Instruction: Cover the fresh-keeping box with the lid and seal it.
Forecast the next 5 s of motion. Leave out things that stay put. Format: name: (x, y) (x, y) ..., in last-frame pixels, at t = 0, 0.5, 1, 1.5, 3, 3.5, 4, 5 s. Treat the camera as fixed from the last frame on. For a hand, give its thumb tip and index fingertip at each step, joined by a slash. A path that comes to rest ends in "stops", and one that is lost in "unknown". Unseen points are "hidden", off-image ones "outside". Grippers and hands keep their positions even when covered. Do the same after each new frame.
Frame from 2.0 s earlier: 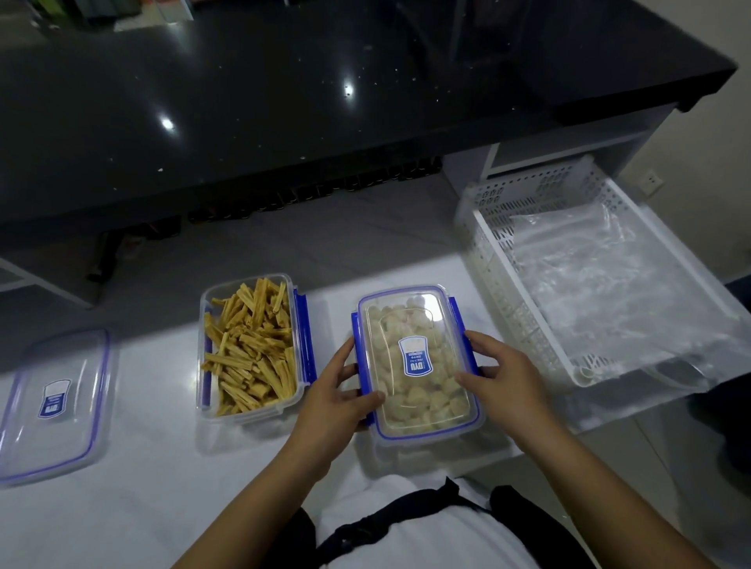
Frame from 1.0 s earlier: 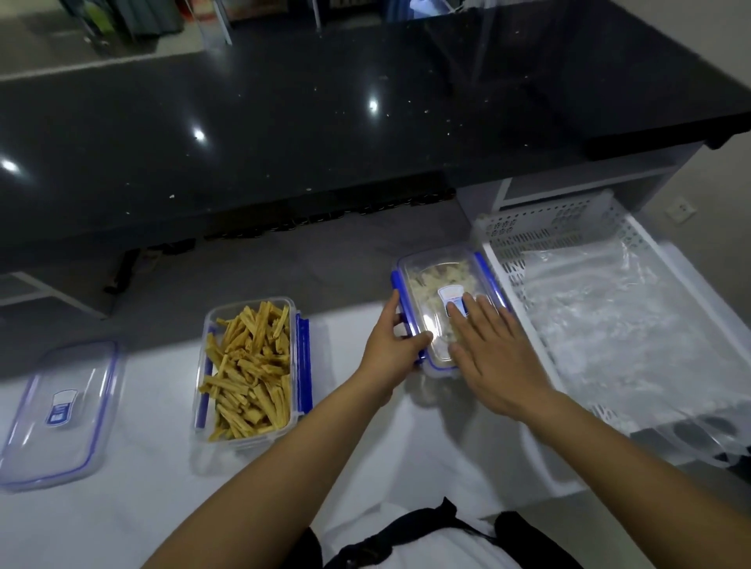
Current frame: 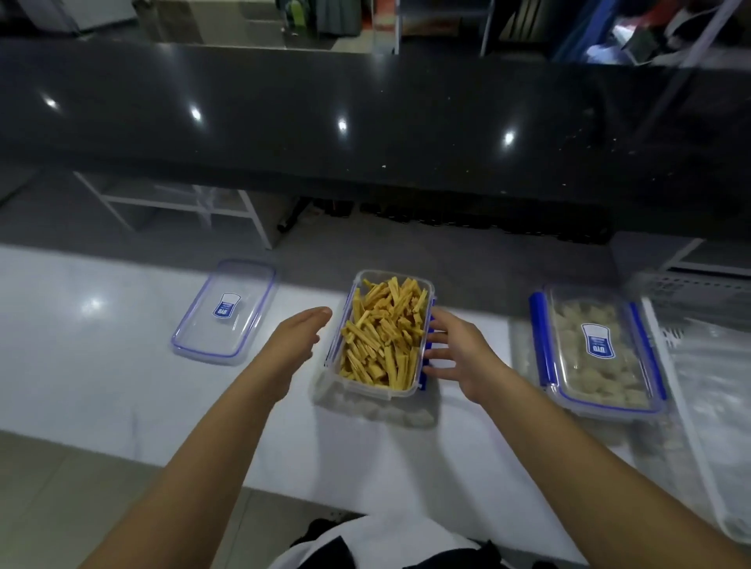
clear box of yellow sticks: (383, 334) (357, 383) (323, 352) (324, 363) (330, 332) (335, 345) (334, 363) (343, 366)
left hand: (328, 310)/(332, 309) (322, 335)/(331, 353) (296, 314)/(311, 323) (295, 329)/(317, 313) (297, 319)/(304, 282) (302, 314)/(316, 288) (306, 340)/(317, 318) (302, 357)/(319, 336)
right hand: (428, 306)/(416, 326) (403, 361)/(392, 374) (362, 339)/(349, 339) (372, 344)/(345, 346) (391, 347)/(383, 315) (387, 358)/(384, 329) (356, 341)/(387, 315) (320, 338)/(339, 308)

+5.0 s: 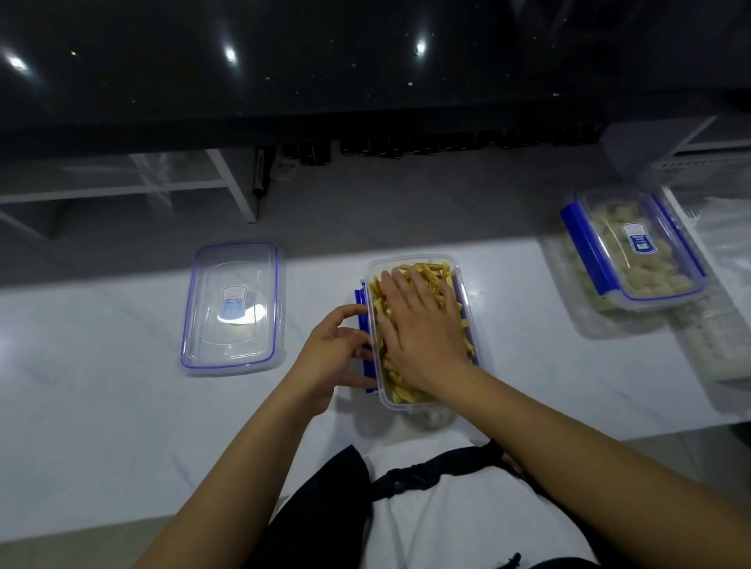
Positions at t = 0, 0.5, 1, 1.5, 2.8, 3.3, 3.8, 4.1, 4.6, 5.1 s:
clear box of yellow sticks: (419, 333) (416, 328) (406, 320) (404, 321) (413, 325) stops
clear lid with blue rim and label: (233, 305) (233, 305) (233, 305) (235, 304) (417, 313) stops
left hand: (363, 337)/(373, 309) (375, 333)/(369, 313) (364, 324)/(361, 307) (290, 333)/(219, 288) (391, 336)/(375, 295) (380, 331)/(359, 286) (380, 338)/(350, 299) (381, 337)/(357, 291) (385, 330)/(363, 290) (384, 331)/(359, 290)
right hand: (382, 311)/(385, 271) (377, 301)/(378, 262) (377, 317)/(382, 273) (418, 340)/(428, 290) (443, 308)/(447, 278) (447, 325)/(439, 294) (418, 359)/(410, 293) (419, 367)/(401, 296) (417, 363)/(403, 294) (443, 318)/(453, 297)

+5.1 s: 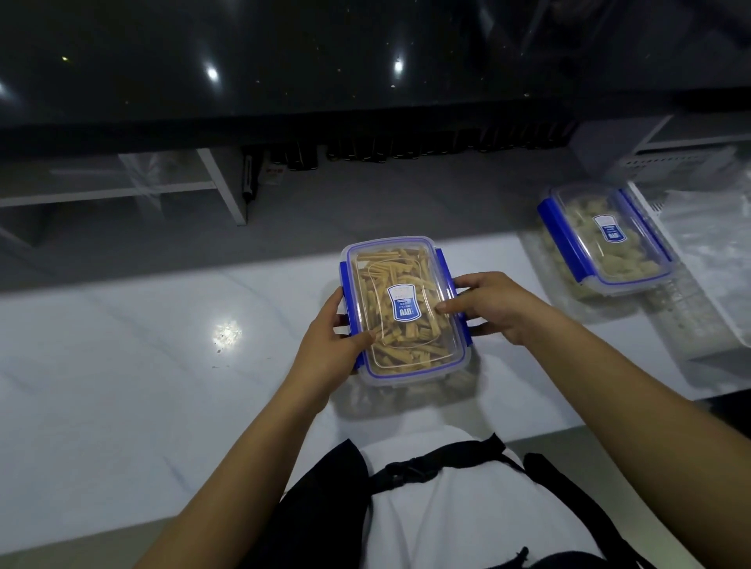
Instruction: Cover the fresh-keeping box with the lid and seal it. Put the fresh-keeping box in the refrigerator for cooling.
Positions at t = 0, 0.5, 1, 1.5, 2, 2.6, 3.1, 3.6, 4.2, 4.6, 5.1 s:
clear box of yellow sticks: (404, 314) (404, 314) (402, 316) (402, 315) (411, 312) outside outside outside outside outside outside
clear lid with blue rim and label: (404, 304) (404, 303) (404, 303) (405, 303) (415, 300) outside outside outside outside outside outside
left hand: (377, 321)/(350, 283) (375, 322)/(347, 283) (385, 338)/(355, 295) (379, 347)/(363, 316) (385, 340)/(379, 311) (722, 559)/(683, 478) outside outside outside outside outside
right hand: (433, 307)/(441, 288) (431, 300)/(443, 283) (445, 338)/(448, 322) (444, 343)/(442, 334) (450, 340)/(451, 328) outside outside outside outside outside outside

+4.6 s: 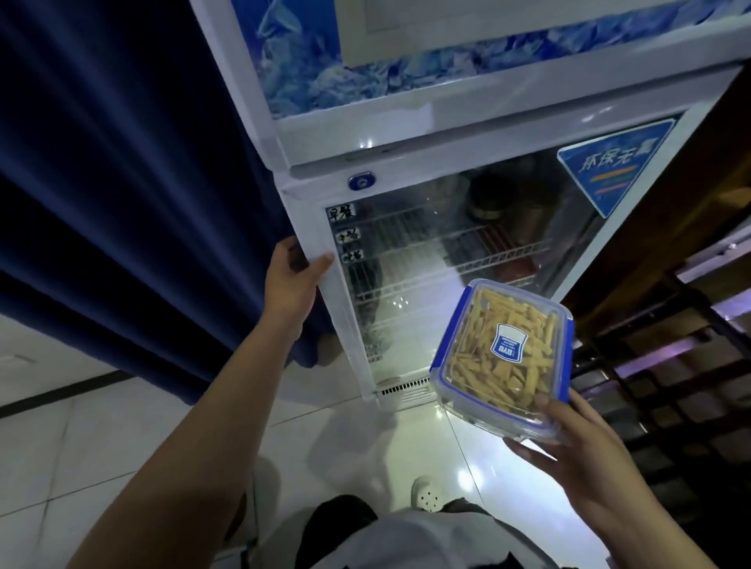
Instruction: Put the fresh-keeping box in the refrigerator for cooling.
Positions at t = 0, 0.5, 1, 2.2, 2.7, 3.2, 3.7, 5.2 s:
clear box of yellow sticks: (505, 359) (513, 457) outside hidden hidden hidden (657, 383) (478, 205)
clear lid with blue rim and label: (508, 345) (522, 443) outside hidden hidden hidden (660, 368) (477, 199)
glass refrigerator door: (452, 252) (460, 282) (557, 360) outside outside outside stops
left hand: (329, 253)/(308, 240) (339, 293)/(318, 283) (522, 541)/(494, 426) outside outside outside (533, 428)/(512, 365) (448, 238)/(447, 232)
right hand: (540, 405)/(534, 376) (557, 504)/(561, 466) outside unknown

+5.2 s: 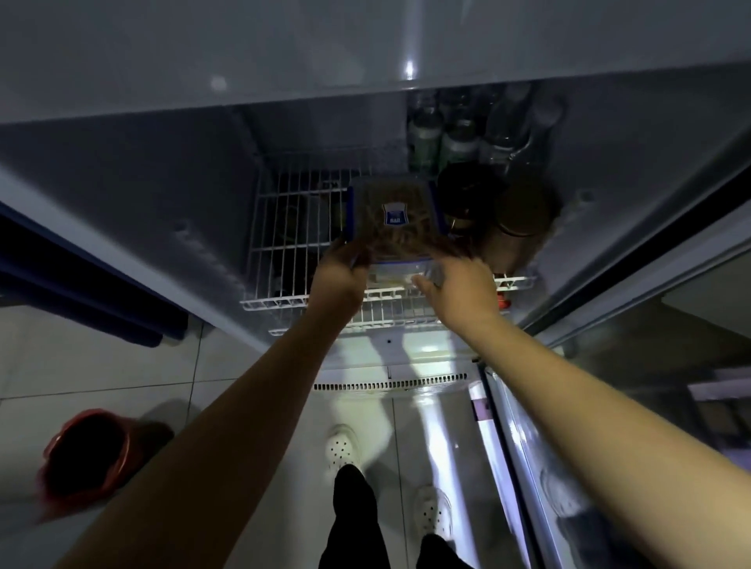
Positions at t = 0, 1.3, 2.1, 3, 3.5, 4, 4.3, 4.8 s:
left hand: (366, 255)/(372, 243) outside/(240, 529) unknown
right hand: (415, 279)/(422, 263) outside/(317, 511) unknown

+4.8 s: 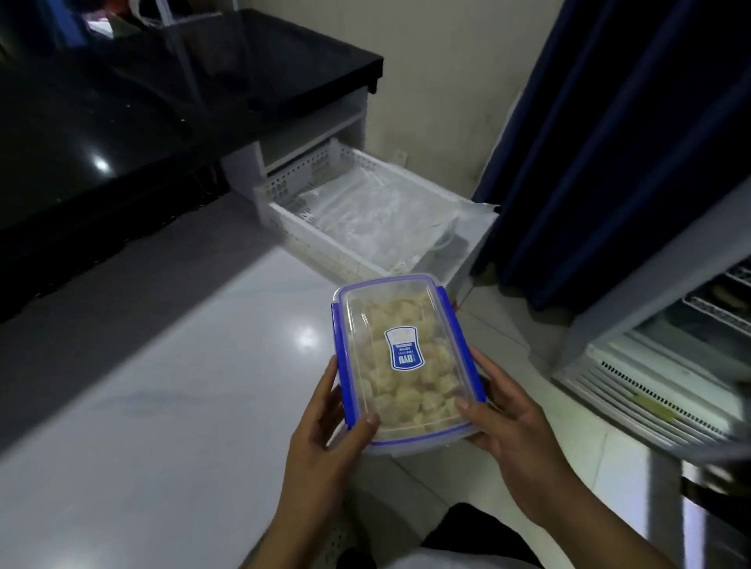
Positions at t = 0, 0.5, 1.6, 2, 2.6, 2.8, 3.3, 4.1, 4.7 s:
lidded clear box of pale round food: (406, 361) outside outside outside outside outside outside outside outside
left hand: (375, 414)/(339, 357) (743, 433)/(685, 356) outside outside outside outside outside outside outside
right hand: (459, 404)/(463, 351) outside outside outside outside outside outside outside outside

